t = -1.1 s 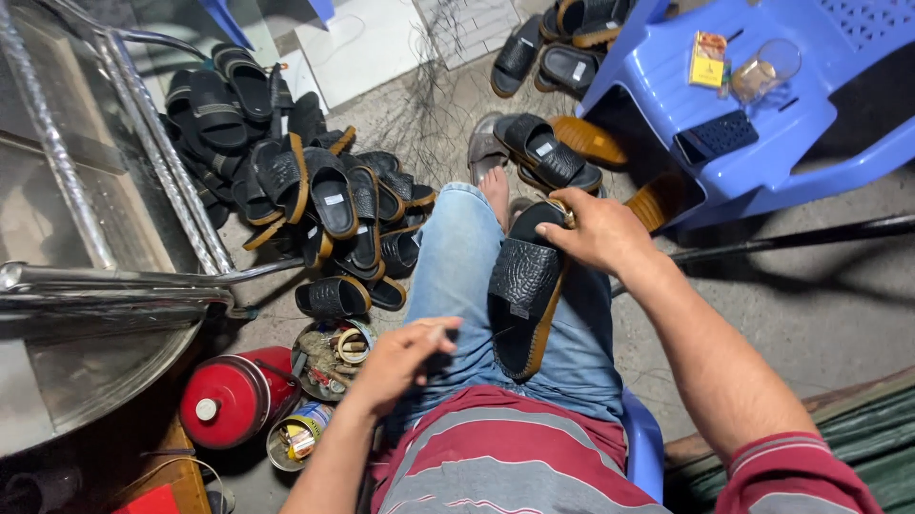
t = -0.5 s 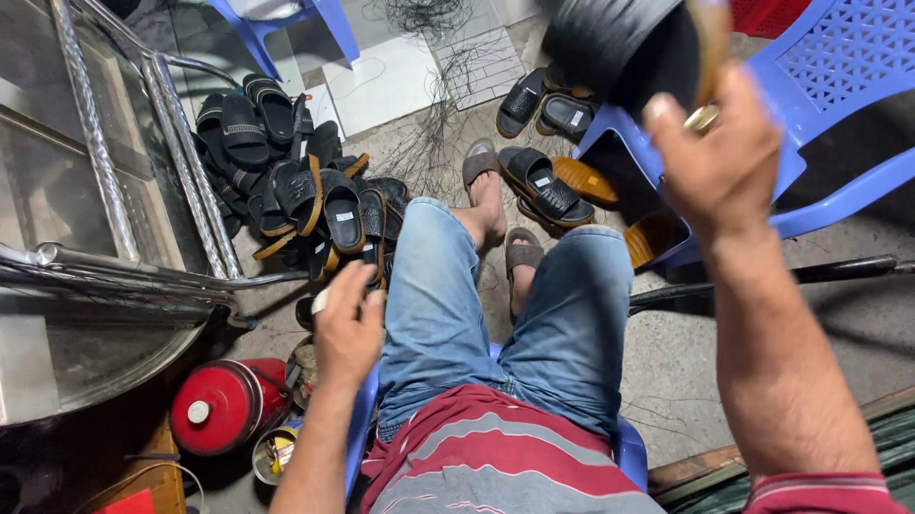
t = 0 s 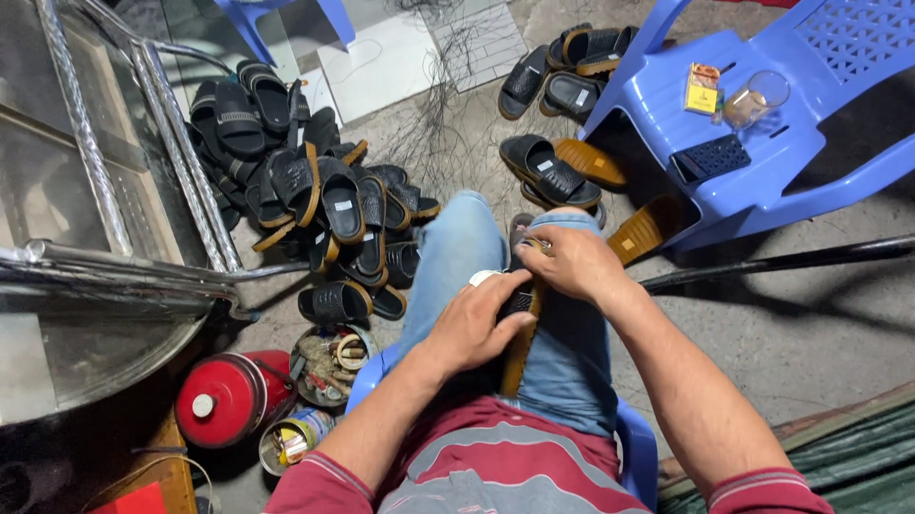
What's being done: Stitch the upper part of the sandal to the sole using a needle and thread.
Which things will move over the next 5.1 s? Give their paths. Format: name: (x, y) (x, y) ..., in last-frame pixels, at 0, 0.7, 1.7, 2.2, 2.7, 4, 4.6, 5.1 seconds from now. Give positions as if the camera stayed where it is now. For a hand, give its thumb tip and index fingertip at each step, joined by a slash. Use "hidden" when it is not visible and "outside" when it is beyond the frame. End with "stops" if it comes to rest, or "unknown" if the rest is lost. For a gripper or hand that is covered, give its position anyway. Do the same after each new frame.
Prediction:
black slide sandal with tan sole: (522, 317) (522, 305) (527, 301) stops
wooden-handled stitching awl: (540, 246) (563, 291) (566, 288) (561, 283) (589, 290) (589, 290) (558, 284) (557, 283)
thin black thread: hidden hidden hidden hidden (656, 351) (532, 351) (500, 274) (521, 275)
left hand: (532, 319)/(532, 278) (527, 301)/(529, 250) (537, 291)/(543, 244) (524, 284)/(523, 246) (500, 345)/(512, 336) (508, 357)/(517, 353) (510, 282)/(510, 266) (521, 281)/(515, 269)
right hand: (520, 250)/(528, 238) (575, 298)/(553, 282) (567, 287)/(552, 277) (560, 283)/(550, 270) (564, 388)/(568, 381) (551, 352)/(553, 349) (544, 307)/(543, 280) (553, 293)/(544, 280)

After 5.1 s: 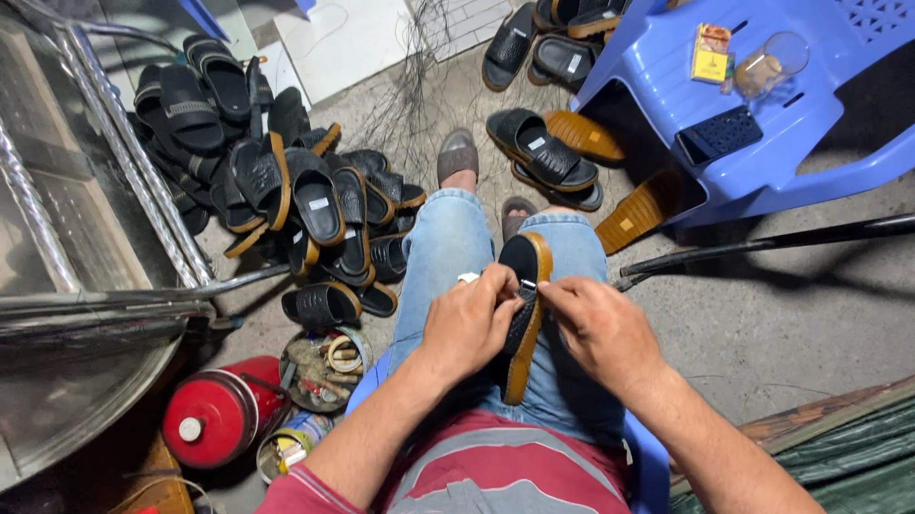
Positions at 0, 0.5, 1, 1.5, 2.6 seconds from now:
wooden-handled stitching awl: (555, 291) (565, 309) (576, 327) (587, 345) (514, 315)
thin black thread: (518, 296) (553, 295) (553, 302) (562, 333) (451, 320)
left hand: (517, 303)/(510, 290) (504, 301)/(501, 282) (421, 370)/(419, 378) (559, 364)/(553, 330) (440, 328)/(442, 327)
right hand: (553, 312)/(542, 298) (817, 287)/(802, 244) (567, 316)/(566, 307) (567, 348)/(565, 335) (482, 335)/(465, 310)

